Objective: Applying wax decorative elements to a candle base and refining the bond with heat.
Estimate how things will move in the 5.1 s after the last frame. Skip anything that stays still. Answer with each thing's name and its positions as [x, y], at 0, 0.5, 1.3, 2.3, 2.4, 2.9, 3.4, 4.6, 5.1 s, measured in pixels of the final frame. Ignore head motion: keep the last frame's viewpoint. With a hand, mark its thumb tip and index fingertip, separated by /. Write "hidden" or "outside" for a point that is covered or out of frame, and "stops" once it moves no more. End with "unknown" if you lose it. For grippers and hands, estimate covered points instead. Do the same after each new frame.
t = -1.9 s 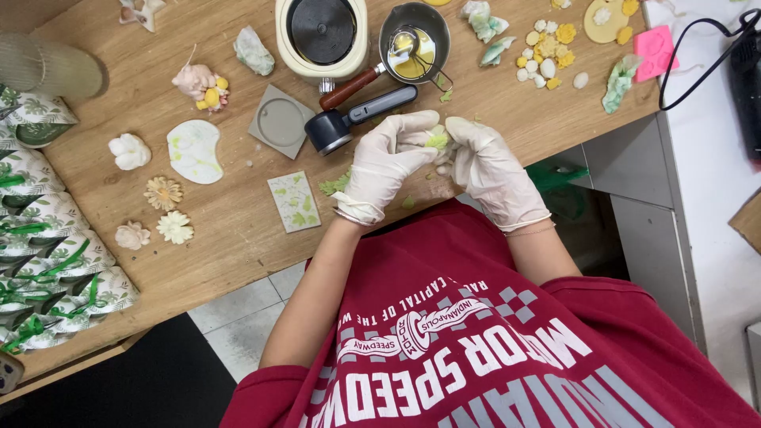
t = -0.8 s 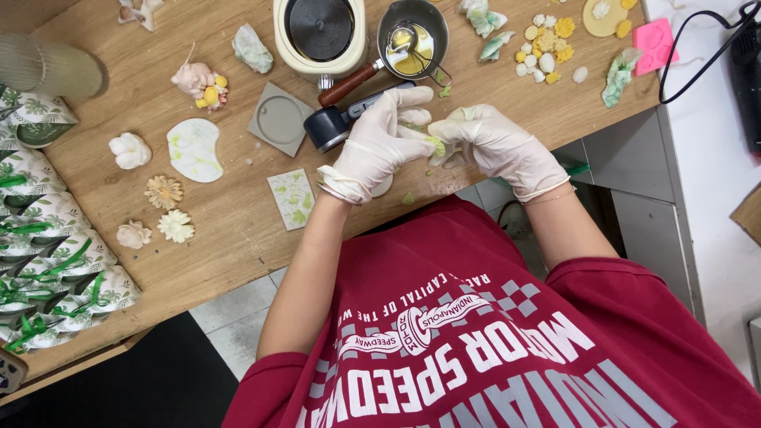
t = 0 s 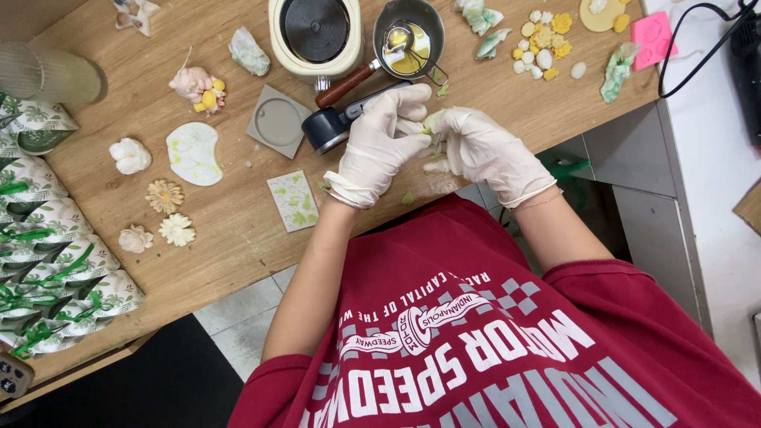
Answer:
left hand: [426, 139]/[424, 92] [423, 138]/[414, 99] [418, 134]/[410, 98] [415, 128]/[406, 98] [414, 127]/[405, 98] [415, 128]/[406, 99] [413, 126]/[404, 97] [413, 127]/[403, 98] [419, 130]/[417, 110]
right hand: [442, 120]/[431, 128] [441, 123]/[427, 126] [435, 115]/[418, 120] [447, 110]/[432, 110] [445, 111]/[430, 111] [446, 113]/[432, 112] [442, 111]/[431, 109] [442, 120]/[426, 116] [447, 110]/[432, 113]

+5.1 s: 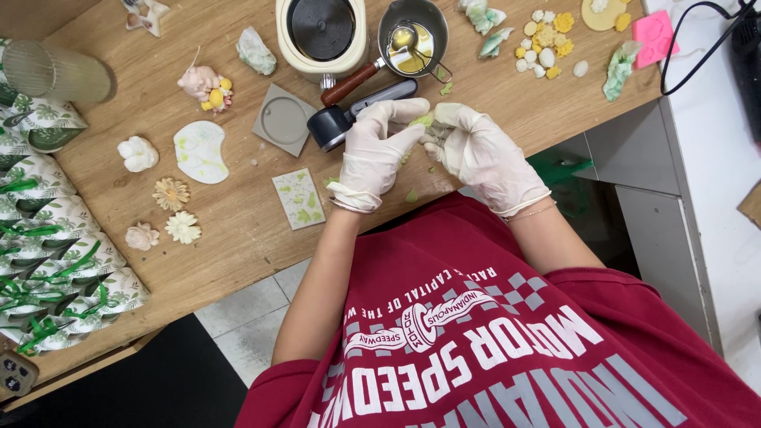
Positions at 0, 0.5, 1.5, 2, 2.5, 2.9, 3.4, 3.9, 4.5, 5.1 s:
small green wax leaf: [424, 120] [423, 120] [427, 111] [428, 113] [429, 114] [430, 110] [431, 109] [426, 137] [395, 194] [336, 221]
left hand: [422, 129]/[421, 108] [421, 128]/[421, 108] [418, 118]/[418, 98] [420, 121]/[420, 95] [422, 122]/[422, 101] [421, 116]/[423, 94] [426, 117]/[427, 95] [430, 145]/[434, 117] [400, 202]/[399, 187] [330, 223]/[328, 210]
right hand: [450, 108]/[435, 111] [445, 113]/[428, 114] [436, 119]/[429, 135] [443, 120]/[425, 128] [440, 120]/[439, 140] [452, 116]/[430, 115] [444, 119]/[431, 124] [455, 121]/[443, 131] [449, 106]/[479, 66] [409, 22]/[411, 15]

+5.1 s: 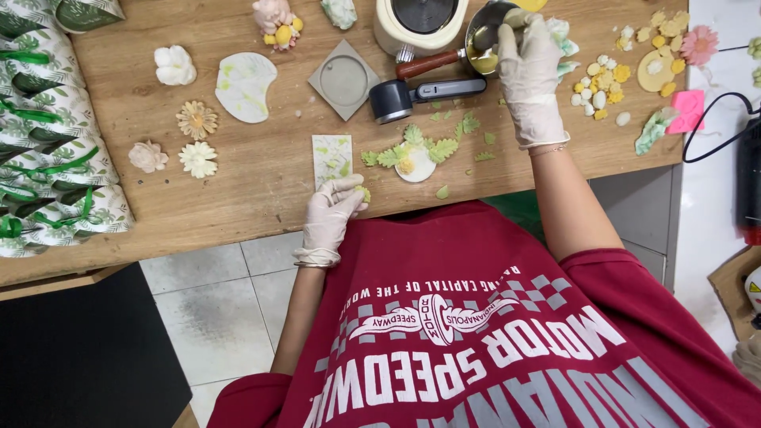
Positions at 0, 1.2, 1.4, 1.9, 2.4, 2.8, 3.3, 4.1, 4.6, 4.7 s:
small green wax leaf: [442, 191] [442, 191] [442, 191] [446, 180] [451, 165] [445, 171] [423, 167] [346, 176] stops
left hand: [359, 194]/[357, 181] [368, 197]/[366, 186] [374, 194]/[373, 185] [370, 190]/[367, 174] [430, 185]/[431, 170] [432, 174]/[436, 174] [411, 167]/[413, 166] [340, 180]/[340, 168] [342, 167]/[340, 161] [347, 172]/[345, 164]
right hand: [502, 25]/[505, 19] [518, 112]/[531, 94] [449, 200]/[440, 177] [445, 200]/[446, 191] [468, 171]/[454, 167] [465, 172]/[450, 175] [511, 107]/[543, 86] [512, 95]/[530, 78] [504, 45]/[505, 46] [499, 47]/[503, 39]

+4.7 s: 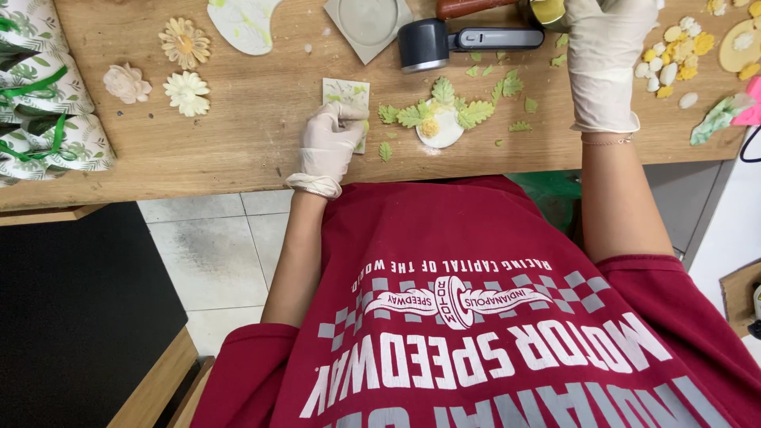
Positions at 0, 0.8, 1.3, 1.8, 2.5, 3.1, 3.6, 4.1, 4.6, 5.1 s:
metal spoon with wire handle: [559, 6] outside [494, 79] [451, 102] [535, 85] [546, 90] [550, 92] [575, 66] [577, 46] [578, 28]
left hand: [363, 124]/[361, 115] [366, 125]/[365, 118] [371, 123]/[367, 116] [375, 125]/[368, 118] [428, 103]/[427, 94] stops
right hand: outside outside [543, 77]/[536, 67] [471, 117]/[465, 96] [570, 99]/[572, 81] [575, 106]/[578, 87] [579, 108]/[583, 90] [612, 84]/[618, 69] [593, 10]/[586, 18] [490, 55]/[490, 27]

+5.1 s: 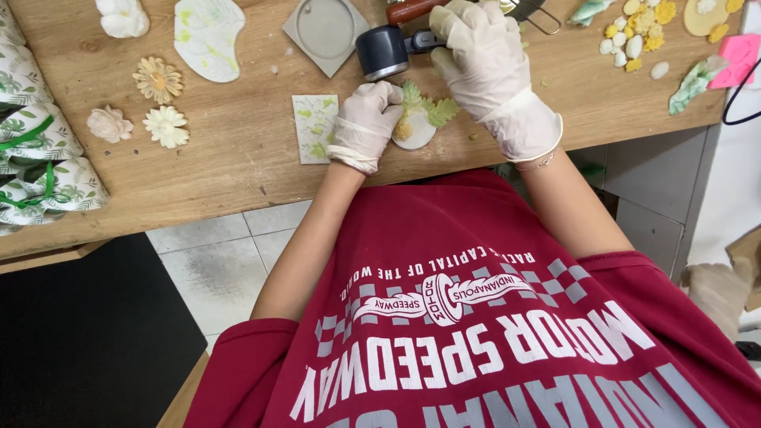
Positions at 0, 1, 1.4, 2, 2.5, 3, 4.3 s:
right hand: [446, 51]/[438, 25] [498, 130]/[499, 119] [482, 137]/[483, 122] stops

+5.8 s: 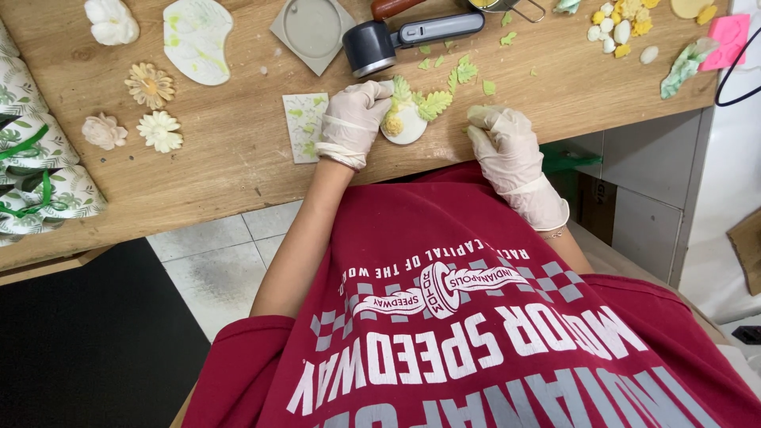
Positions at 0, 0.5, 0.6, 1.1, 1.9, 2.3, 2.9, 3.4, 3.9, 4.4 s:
right hand: [472, 130]/[473, 117] [473, 130]/[473, 119] [472, 130]/[473, 119] [473, 130]/[474, 118] [474, 130]/[476, 117] [472, 130]/[473, 118] [430, 151]/[413, 110] [418, 141]/[406, 106] stops

